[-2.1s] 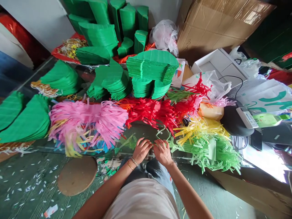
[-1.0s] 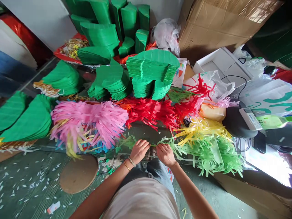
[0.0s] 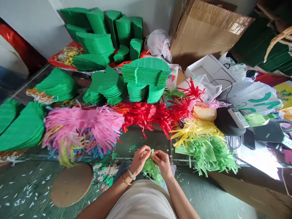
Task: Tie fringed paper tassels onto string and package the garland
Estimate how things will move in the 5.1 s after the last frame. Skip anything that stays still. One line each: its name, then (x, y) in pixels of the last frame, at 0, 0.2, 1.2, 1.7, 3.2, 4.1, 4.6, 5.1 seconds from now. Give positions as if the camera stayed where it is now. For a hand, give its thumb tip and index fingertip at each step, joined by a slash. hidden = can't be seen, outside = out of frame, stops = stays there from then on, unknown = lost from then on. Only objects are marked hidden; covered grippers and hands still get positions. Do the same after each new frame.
light green paper tassel: (152, 164) (152, 165) (149, 170) (156, 166) (148, 169) (147, 174) (145, 177) (161, 170)
left hand: (152, 152)/(152, 152) (154, 152)/(151, 152) (152, 155)/(152, 158) (154, 159)/(155, 159) (152, 160)/(153, 163) (151, 163)/(151, 165) (151, 163)/(152, 164) (160, 159)/(164, 159)
right hand: (150, 154)/(150, 158) (161, 158)/(161, 158) (173, 145)/(171, 145) (159, 158)/(156, 160) (158, 162)/(157, 161) (157, 165)/(157, 163) (156, 165)/(155, 161) (168, 159)/(165, 162)

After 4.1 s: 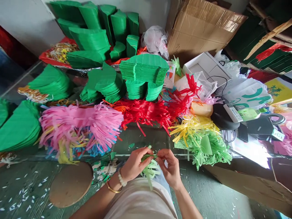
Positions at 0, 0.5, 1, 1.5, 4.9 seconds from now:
light green paper tassel: (150, 165) (148, 167) (157, 161) (166, 132) (177, 79)
stack of light green fringed paper: (204, 146) (204, 146) (204, 146) (204, 146) (80, 105)
left hand: (153, 157)/(153, 159) (153, 157)/(153, 158) (161, 153)/(165, 153) (174, 131)/(175, 127) (124, 108)/(123, 104)
right hand: (159, 158)/(159, 156) (158, 158)/(156, 155) (169, 153)/(165, 155) (196, 123)/(193, 126) (166, 131)/(166, 129)

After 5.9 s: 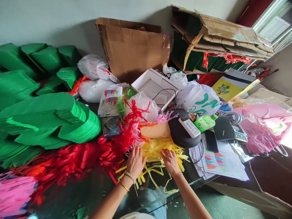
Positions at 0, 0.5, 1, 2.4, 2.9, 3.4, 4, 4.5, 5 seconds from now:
yellow fringed paper tassel sheet: (153, 152) (158, 150) (157, 151) hidden (64, 199) outside (68, 217) outside outside
left hand: (145, 156)/(142, 148) (157, 158)/(157, 149) (155, 156)/(155, 152) unknown
right hand: (164, 156)/(159, 154) (164, 153)/(162, 154) (164, 149)/(161, 150) (143, 183)/(142, 180) outside/(100, 217) outside/(58, 200) outside/(99, 209) outside/(95, 215) outside

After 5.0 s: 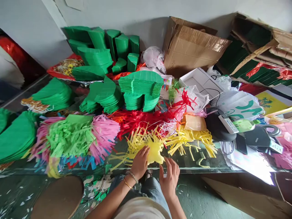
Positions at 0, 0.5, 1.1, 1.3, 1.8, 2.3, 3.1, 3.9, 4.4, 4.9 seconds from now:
yellow fringed paper tassel sheet: (151, 150) (151, 151) (151, 151) (148, 154) (150, 154) (152, 155) (153, 154) (153, 153) (152, 152) (156, 153)
left hand: (144, 160)/(152, 148) (136, 160)/(145, 149) (149, 163)/(156, 152) (138, 162)/(145, 152) (147, 171)/(153, 159) (144, 154)/(144, 156) (151, 164)/(155, 153) (148, 153)/(150, 152) (144, 152)/(148, 146) (149, 157)/(155, 154)
right hand: (162, 167)/(162, 160) (159, 153)/(157, 150) (158, 173)/(153, 157) (155, 169)/(152, 155) (157, 168)/(152, 158) (162, 155)/(161, 158) (162, 155)/(162, 160) (161, 157)/(158, 156) (160, 152)/(160, 155) (165, 154)/(162, 150)

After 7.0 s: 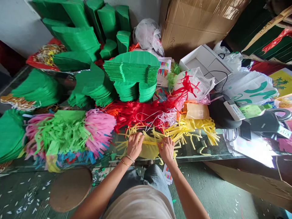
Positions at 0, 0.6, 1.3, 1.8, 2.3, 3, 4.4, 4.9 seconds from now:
left hand: (143, 140)/(146, 139) (150, 143)/(152, 144) (149, 142)/(149, 143) (146, 139)/(146, 140) (150, 144)/(155, 143) (150, 139)/(152, 141) (153, 142)/(155, 143) (150, 136)/(151, 138)
right hand: (159, 142)/(160, 144) (155, 145)/(152, 144) (156, 143)/(155, 144) (157, 142)/(157, 144) (156, 139)/(158, 144) (158, 142)/(156, 140) (157, 141)/(156, 144) (154, 151)/(151, 147)

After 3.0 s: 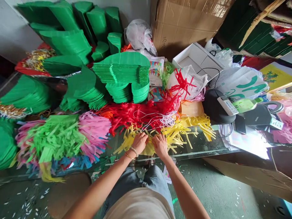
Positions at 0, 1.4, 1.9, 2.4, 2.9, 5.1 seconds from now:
yellow fringed paper tassel sheet: (150, 139) (151, 140) (149, 138) (154, 139) (154, 141) (163, 122)
yellow fringed paper sheet: (149, 150) (149, 150) (143, 154) (149, 167) (149, 167) (165, 155)
left hand: (146, 140)/(148, 141) (149, 142)/(152, 143) (146, 136)/(147, 138) (148, 140)/(150, 141) (149, 142)/(150, 142) (155, 124)/(154, 126)
right hand: (154, 141)/(153, 140) (153, 141)/(152, 143) (150, 151)/(147, 148) (153, 139)/(153, 144) (154, 141)/(153, 145) (147, 163)/(150, 167)

